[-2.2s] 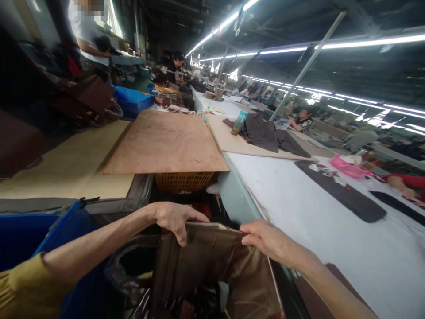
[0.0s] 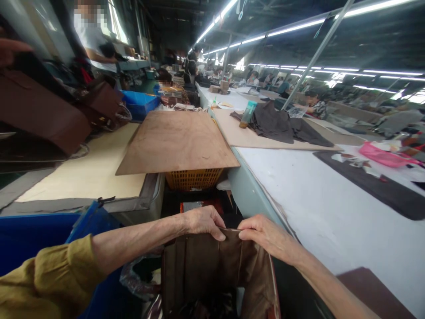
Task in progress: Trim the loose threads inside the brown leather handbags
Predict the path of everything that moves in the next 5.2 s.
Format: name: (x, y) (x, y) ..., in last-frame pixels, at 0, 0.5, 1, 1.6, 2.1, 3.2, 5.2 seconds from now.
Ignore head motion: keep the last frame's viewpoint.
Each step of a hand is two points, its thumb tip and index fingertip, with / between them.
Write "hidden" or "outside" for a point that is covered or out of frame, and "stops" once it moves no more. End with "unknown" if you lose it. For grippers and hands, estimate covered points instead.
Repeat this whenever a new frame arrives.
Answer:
brown leather handbag: (218, 270) (207, 264) (196, 258) (226, 269) (228, 272) (211, 274) (203, 256)

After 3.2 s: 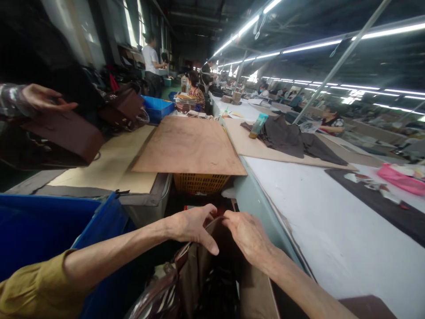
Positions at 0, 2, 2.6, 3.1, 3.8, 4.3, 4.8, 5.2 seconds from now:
brown leather handbag: (218, 270) (210, 254) (215, 257) (214, 260) (213, 259) (214, 261) stops
left hand: (215, 256)/(218, 220) (188, 219)/(193, 223) (208, 222)/(205, 230) (208, 225)/(199, 234) (214, 230)/(209, 237) (229, 233)/(220, 236) (235, 238)/(226, 235) (235, 223)/(226, 231)
right hand: (226, 220)/(225, 227) (226, 225)/(237, 230) (225, 222)/(231, 235) (219, 223)/(234, 232) (233, 226)/(234, 235) (235, 231)/(240, 241) (243, 234)/(249, 244) (248, 240)/(245, 230)

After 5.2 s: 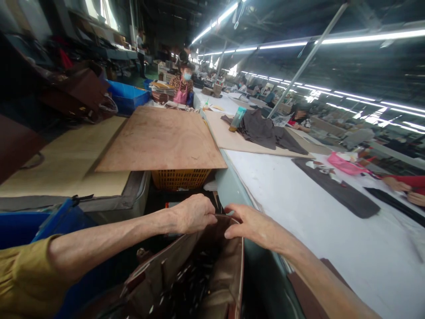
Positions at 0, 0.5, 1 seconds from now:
brown leather handbag: (193, 266) (219, 255) (214, 246)
left hand: (215, 221)/(206, 230) (209, 207)/(202, 217) (203, 204)/(195, 212)
right hand: (228, 236)/(226, 226) (232, 221)/(233, 225) (239, 229)/(241, 232)

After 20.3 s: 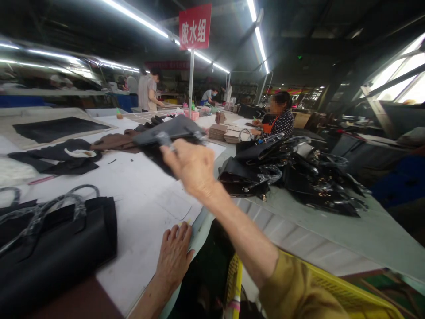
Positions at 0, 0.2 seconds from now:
black handbag with plastic-wrapped handles: (169, 142) (38, 229)
right hand: (162, 151)/(172, 161) (42, 258)/(75, 246)

